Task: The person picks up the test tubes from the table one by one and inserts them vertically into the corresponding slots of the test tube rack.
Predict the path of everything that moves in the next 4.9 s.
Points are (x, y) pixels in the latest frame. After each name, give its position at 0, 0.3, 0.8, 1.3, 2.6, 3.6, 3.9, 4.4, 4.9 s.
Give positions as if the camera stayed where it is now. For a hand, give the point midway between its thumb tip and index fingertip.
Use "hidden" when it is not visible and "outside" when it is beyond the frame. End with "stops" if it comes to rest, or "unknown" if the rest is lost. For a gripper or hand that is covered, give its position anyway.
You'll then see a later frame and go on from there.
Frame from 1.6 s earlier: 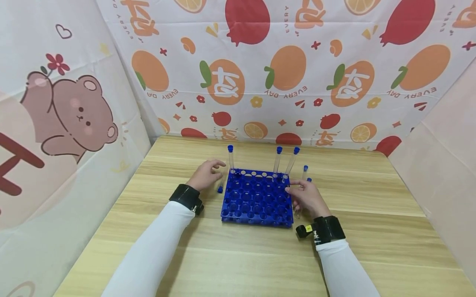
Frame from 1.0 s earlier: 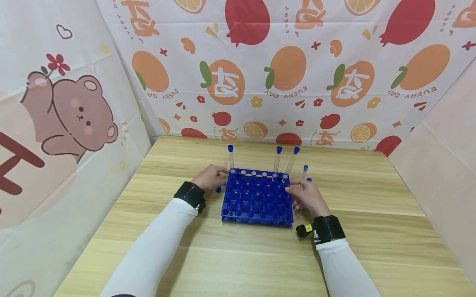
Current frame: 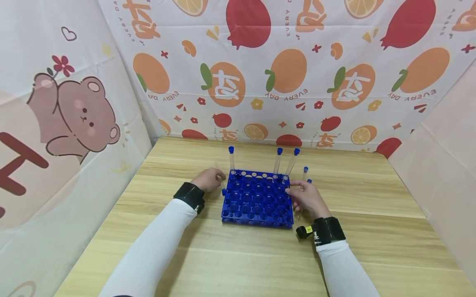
clear test tube with blue cap: (221, 179) (218, 178) (212, 180) (211, 177) (204, 147) (242, 142) (245, 144) (247, 156) (247, 162)
left hand: (209, 181) (204, 181) (197, 184) (197, 182) (196, 138) (232, 132) (236, 137) (237, 148) (238, 154)

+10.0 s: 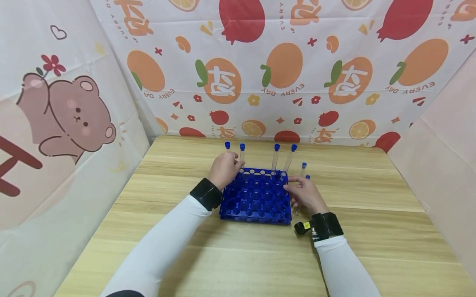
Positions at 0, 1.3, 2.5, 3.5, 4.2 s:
left hand: (230, 161) (215, 183) (216, 187) stops
right hand: (273, 183) (273, 184) (273, 184) (290, 178) (290, 185)

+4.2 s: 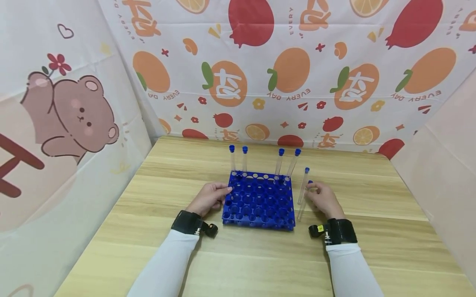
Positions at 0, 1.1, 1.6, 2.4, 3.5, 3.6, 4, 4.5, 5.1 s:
clear test tube with blue cap: (304, 202) (310, 206) (314, 198) (300, 167) (258, 157) (258, 157) (257, 159) (257, 159) (255, 165)
right hand: (294, 190) (297, 193) (300, 187) (293, 161) (245, 150) (245, 151) (244, 152) (244, 148) (242, 158)

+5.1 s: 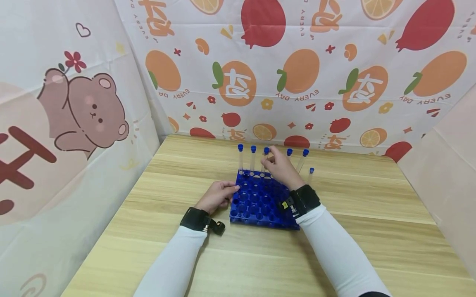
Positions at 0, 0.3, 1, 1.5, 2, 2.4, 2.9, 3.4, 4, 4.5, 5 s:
clear test tube with blue cap: (309, 181) (309, 181) (309, 181) (309, 181) (309, 181) (309, 181) (309, 181) (309, 181) (309, 181) (309, 181) (311, 191)
right hand: (250, 157) (250, 158) (250, 160) (250, 160) (250, 158) (250, 156) (252, 150) (269, 143) (304, 136) (307, 151) (299, 173)

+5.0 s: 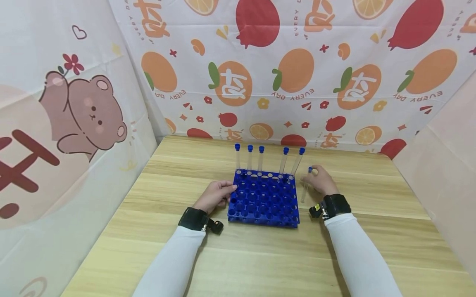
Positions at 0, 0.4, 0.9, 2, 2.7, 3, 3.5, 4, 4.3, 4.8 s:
clear test tube with blue cap: (306, 186) (305, 186) (307, 186) (310, 182) (317, 172) (321, 164) (321, 153) (292, 153) (280, 155) (270, 161)
right hand: (296, 172) (295, 174) (295, 175) (299, 170) (308, 157) (312, 146) (314, 136) (283, 139) (270, 141) (259, 147)

